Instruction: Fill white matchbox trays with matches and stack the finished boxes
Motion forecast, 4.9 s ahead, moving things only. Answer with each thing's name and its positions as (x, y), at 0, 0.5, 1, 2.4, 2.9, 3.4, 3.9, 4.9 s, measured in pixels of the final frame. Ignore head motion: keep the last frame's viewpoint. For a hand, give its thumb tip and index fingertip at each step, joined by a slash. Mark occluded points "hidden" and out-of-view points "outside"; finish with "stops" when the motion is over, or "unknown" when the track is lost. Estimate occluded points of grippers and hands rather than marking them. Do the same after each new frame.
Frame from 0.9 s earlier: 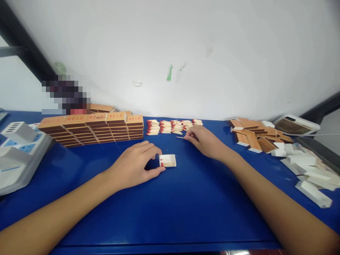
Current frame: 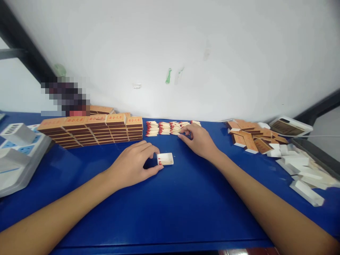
red-tipped match: hidden (178, 139) (166, 157) hidden hidden hidden hidden hidden
red-tipped match: hidden hidden hidden hidden hidden (176, 140) (164, 155) hidden
right hand: (180, 135)/(182, 135) (184, 137)/(185, 139) (171, 156)/(172, 159) (171, 151)/(172, 153) (172, 150)/(171, 152) (180, 139)/(181, 141) (170, 152)/(170, 155) (181, 145)/(184, 148)

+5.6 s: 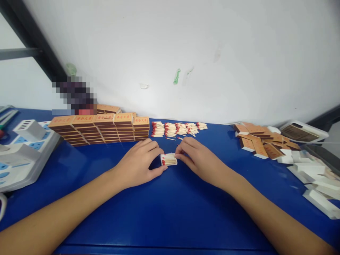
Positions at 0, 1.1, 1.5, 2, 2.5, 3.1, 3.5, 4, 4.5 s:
red-tipped match: (181, 139) (181, 139) (182, 140) (174, 150) (178, 150) hidden hidden hidden hidden
right hand: (177, 154)/(178, 157) (179, 151)/(179, 154) (187, 140)/(188, 143) (181, 148)/(182, 154) (182, 150)/(183, 152) (177, 142)/(176, 142) (177, 138)/(179, 140) (184, 140)/(184, 142) (194, 133)/(197, 136)

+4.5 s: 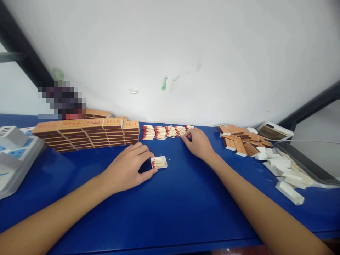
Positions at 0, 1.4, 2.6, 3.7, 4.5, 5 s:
red-tipped match: hidden hidden (183, 150) (169, 151) (160, 161) hidden
right hand: (183, 136)/(186, 138) (181, 139)/(181, 137) (184, 143)/(187, 146) (172, 152)/(174, 155) (165, 161)/(163, 163) (181, 141)/(185, 144)

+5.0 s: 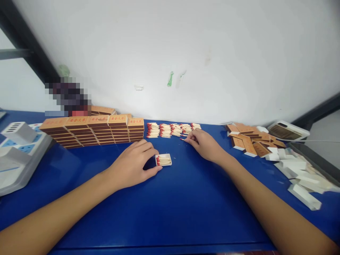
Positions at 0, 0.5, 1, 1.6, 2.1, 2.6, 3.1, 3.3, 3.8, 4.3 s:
red-tipped match: (184, 140) (169, 152) hidden hidden hidden hidden hidden hidden hidden hidden
red-tipped match: (187, 136) (187, 136) (177, 144) (164, 156) hidden hidden hidden hidden hidden hidden
red-tipped match: hidden hidden hidden (187, 135) (186, 137) (167, 152) hidden hidden hidden hidden
red-tipped match: hidden hidden hidden hidden hidden hidden (184, 138) (185, 139) (182, 142) (167, 157)
right hand: (186, 139)/(190, 142) (173, 150)/(174, 154) (180, 144)/(180, 146) (167, 158)/(167, 162) (188, 137)/(190, 139) (171, 150)/(172, 153) (189, 140)/(191, 140) (191, 139)/(192, 143) (186, 142)/(190, 146) (171, 157)/(173, 159)

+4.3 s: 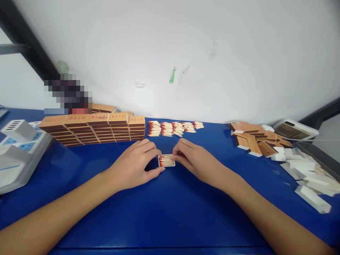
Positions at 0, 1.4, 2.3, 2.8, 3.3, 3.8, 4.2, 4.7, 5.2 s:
red-tipped match: hidden hidden (189, 136) (166, 159) (166, 159) hidden hidden hidden hidden
red-tipped match: hidden hidden hidden (192, 137) (192, 137) (192, 137) (189, 138) (170, 152) (168, 157)
right hand: (172, 157)/(175, 159) (170, 158)/(170, 160) (192, 133)/(193, 136) (169, 157)/(169, 160) (169, 159)/(170, 161) (193, 138)/(195, 139) (193, 137)/(195, 139) (178, 149)/(178, 153) (171, 156)/(171, 159)

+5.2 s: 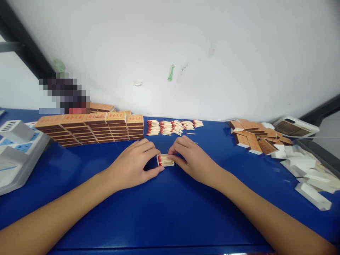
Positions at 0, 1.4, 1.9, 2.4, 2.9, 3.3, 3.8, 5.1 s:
red-tipped match: (190, 134) (188, 134) (164, 157) hidden hidden hidden hidden hidden
red-tipped match: hidden hidden hidden (190, 130) (168, 151) hidden hidden hidden
right hand: (170, 155)/(170, 158) (191, 133)/(191, 133) (166, 157)/(166, 160) (193, 130)/(192, 131) (174, 149)/(174, 151) (174, 149)/(172, 151) (187, 135)/(188, 136) (179, 140)/(179, 142)

